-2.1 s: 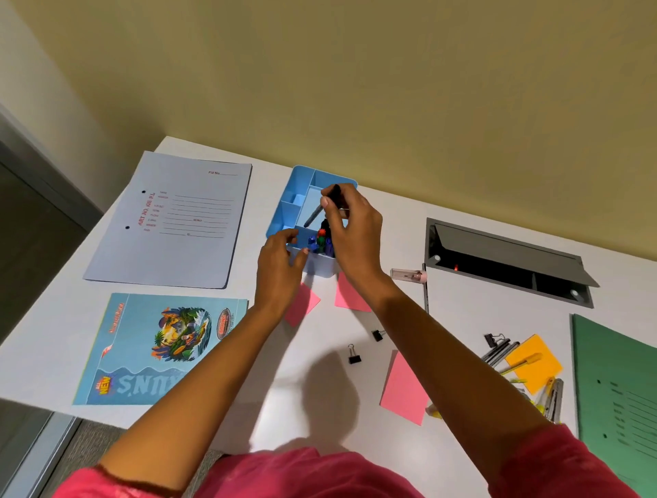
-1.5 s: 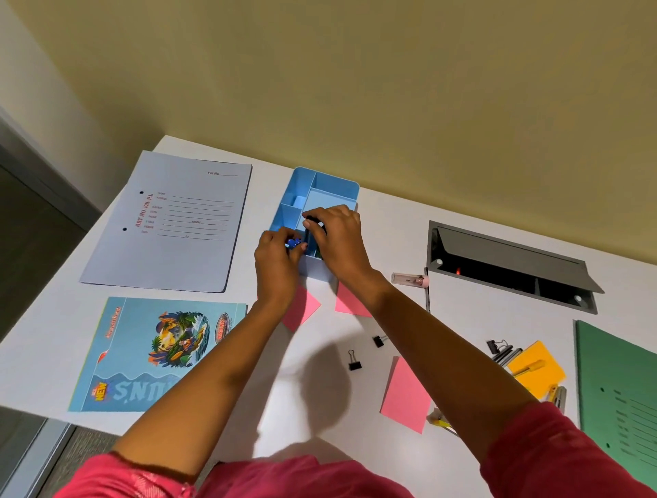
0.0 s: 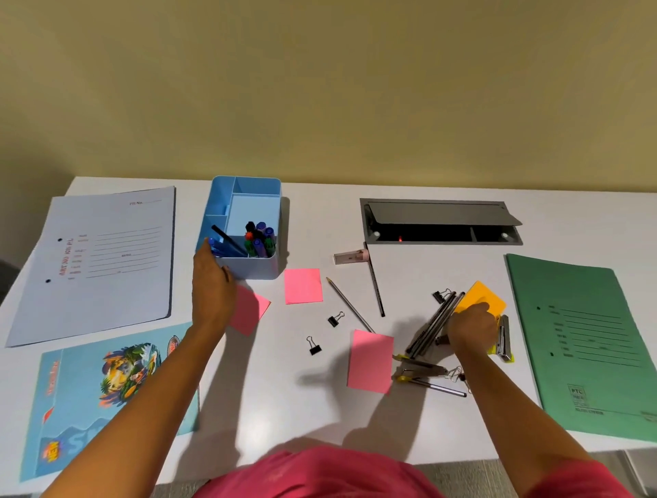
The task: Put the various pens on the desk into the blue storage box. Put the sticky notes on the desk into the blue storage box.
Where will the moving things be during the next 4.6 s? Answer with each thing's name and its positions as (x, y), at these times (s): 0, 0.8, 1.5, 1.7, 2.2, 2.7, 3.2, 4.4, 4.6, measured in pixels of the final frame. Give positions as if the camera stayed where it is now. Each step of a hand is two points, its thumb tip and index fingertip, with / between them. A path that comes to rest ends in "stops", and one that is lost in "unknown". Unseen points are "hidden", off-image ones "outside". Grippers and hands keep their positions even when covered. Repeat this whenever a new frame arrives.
yellow-capped pen: (470, 311) (369, 245) (184, 214) (178, 222) (185, 214) stops
pink and orange sticky note pad: (247, 309) (247, 309) (247, 309) (247, 309) (247, 309) (247, 309) (247, 309) (252, 321) (251, 331)
left hand: (227, 266)/(210, 237) (219, 272)/(206, 239) (223, 267)/(205, 235) (226, 270)/(209, 236) (196, 260)/(187, 230) (236, 247)/(219, 220) (218, 251)/(198, 228) (256, 342)/(228, 304) (253, 342)/(227, 316)
right hand: (463, 319)/(477, 315) (364, 246)/(361, 245) (228, 224)/(238, 220) (228, 228)/(231, 219) (261, 239)/(250, 226) (263, 276)/(248, 265) (275, 288)/(255, 260) (268, 337)/(266, 319) (267, 328)/(269, 312)

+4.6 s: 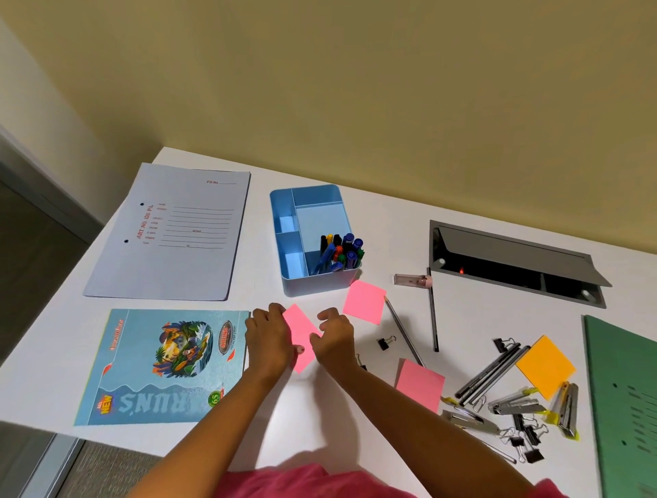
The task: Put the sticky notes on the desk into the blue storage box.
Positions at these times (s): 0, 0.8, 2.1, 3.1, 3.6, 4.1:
pink and orange sticky note pad: (301, 335) (284, 250) (280, 254) stops
pink sticky note pad: (364, 302) (364, 302) (352, 298) (332, 302) (291, 251) (292, 262)
left hand: (300, 345)/(280, 313) (264, 272)/(267, 254) (287, 255)/(272, 247) (279, 260)/(277, 252) (279, 259)/(277, 253) (276, 261)/(280, 261)
right hand: (316, 335)/(320, 319) (299, 262)/(297, 229) (361, 313)/(351, 294) (350, 301)/(340, 296) (302, 259)/(303, 235) (337, 298)/(328, 290)

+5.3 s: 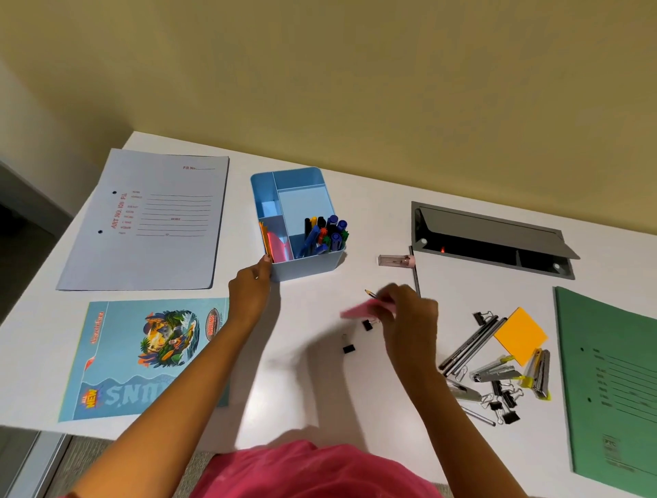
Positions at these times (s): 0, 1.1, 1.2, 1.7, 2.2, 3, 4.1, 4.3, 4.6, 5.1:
pink sticky note pad: (368, 309) (279, 238) stops
orange sticky note pad: (520, 336) (520, 336) (520, 336) (530, 334) (489, 312) (472, 316) (292, 218) (280, 222) (277, 225) (276, 239)
right hand: (372, 305)/(376, 302) (360, 241)/(354, 231) (406, 255)/(401, 246) (490, 329)/(508, 326) (469, 320)/(502, 329) (467, 330)/(498, 331) (302, 243)/(304, 235) (277, 254)/(278, 242) (284, 253)/(287, 227) (276, 255)/(282, 241)

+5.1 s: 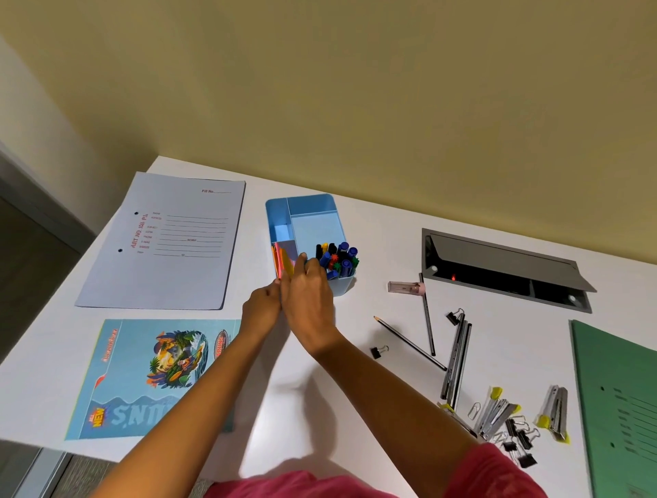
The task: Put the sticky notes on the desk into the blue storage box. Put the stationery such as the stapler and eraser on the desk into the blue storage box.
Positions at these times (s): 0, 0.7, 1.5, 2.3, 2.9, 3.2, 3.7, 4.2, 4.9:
blue storage box: (309, 243) (313, 250) (324, 261) (321, 260) (334, 296) (334, 293) stops
silver and yellow stapler: (457, 419) (457, 419) (449, 428) (446, 415) (433, 305) (385, 243) (366, 246) stops
left hand: (275, 278)/(286, 296) (281, 286)/(289, 289) (278, 285)/(284, 283) (279, 284)/(281, 275) (279, 278)/(288, 276) (275, 265)/(283, 262) (278, 254)/(286, 253) (281, 256)/(295, 245) (272, 273)/(286, 256)
right hand: (286, 279)/(293, 266) (355, 322)/(342, 316) (454, 448)/(449, 417) (441, 432)/(448, 418) (419, 308)/(442, 286) (375, 253)/(390, 229) (365, 264)/(362, 239) (366, 263)/(364, 243) (415, 333)/(419, 319)

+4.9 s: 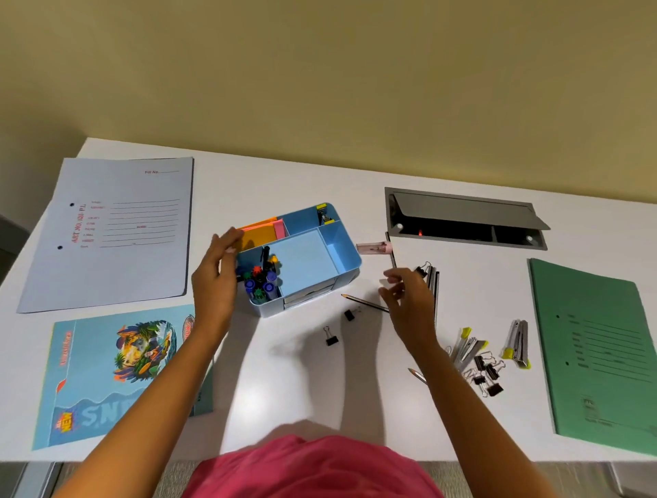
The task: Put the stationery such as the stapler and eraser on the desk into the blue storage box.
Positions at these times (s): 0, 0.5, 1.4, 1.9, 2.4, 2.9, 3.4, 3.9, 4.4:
silver and yellow stapler: (467, 348) (474, 346) (387, 236) (317, 215) stops
silver and yellow stapler: (517, 343) (517, 343) (517, 343) (517, 343) (517, 343) (517, 343) (517, 343) (519, 336) (448, 248)
left hand: (229, 249)/(241, 230) (245, 275)/(256, 272) (241, 268)/(242, 257) (240, 268)/(241, 256) (241, 268)/(240, 258) (241, 271)/(241, 255) (237, 275)/(249, 268) (236, 280)/(254, 277) (236, 277)/(251, 273)
right hand: (384, 290)/(386, 276) (451, 359)/(474, 354) (373, 236)/(392, 224) (326, 221)/(312, 211) (332, 221)/(323, 219) (374, 239)/(364, 231) (490, 333)/(512, 323) (509, 348)/(532, 354) (444, 250)/(460, 235)

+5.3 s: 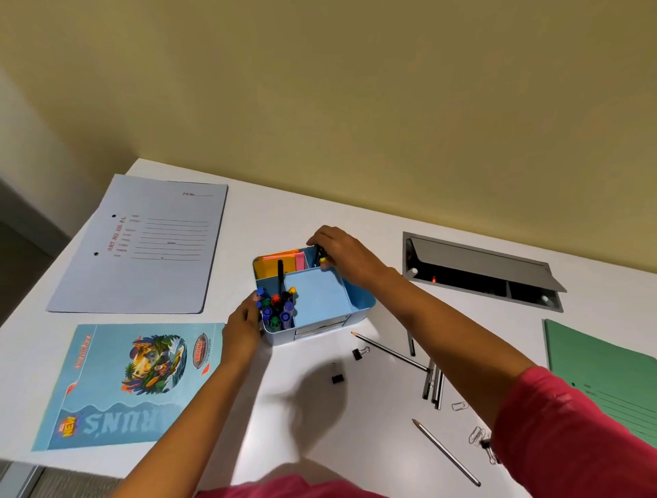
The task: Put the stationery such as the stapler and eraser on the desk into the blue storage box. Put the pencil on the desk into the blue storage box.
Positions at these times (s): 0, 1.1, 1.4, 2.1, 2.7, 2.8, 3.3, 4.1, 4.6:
pink eraser in clear case: (390, 292) (390, 292) (387, 294) (384, 296) (392, 298) (396, 293) (388, 274) (356, 298) (357, 302)
left hand: (255, 299)/(270, 296) (257, 297)/(267, 294) (256, 298)/(267, 295) (256, 297)/(265, 291) (258, 289)/(272, 282) (260, 285)/(274, 280) (249, 306)/(264, 299) (256, 305)/(263, 300) (256, 306)/(263, 300)
right hand: (331, 262)/(314, 244) (330, 269)/(328, 256) (381, 278)/(367, 252) (400, 308)/(392, 296) (401, 306)/(398, 296) (404, 301)/(402, 290) (374, 271)/(381, 269) (364, 321)/(360, 311) (421, 309)/(411, 300)

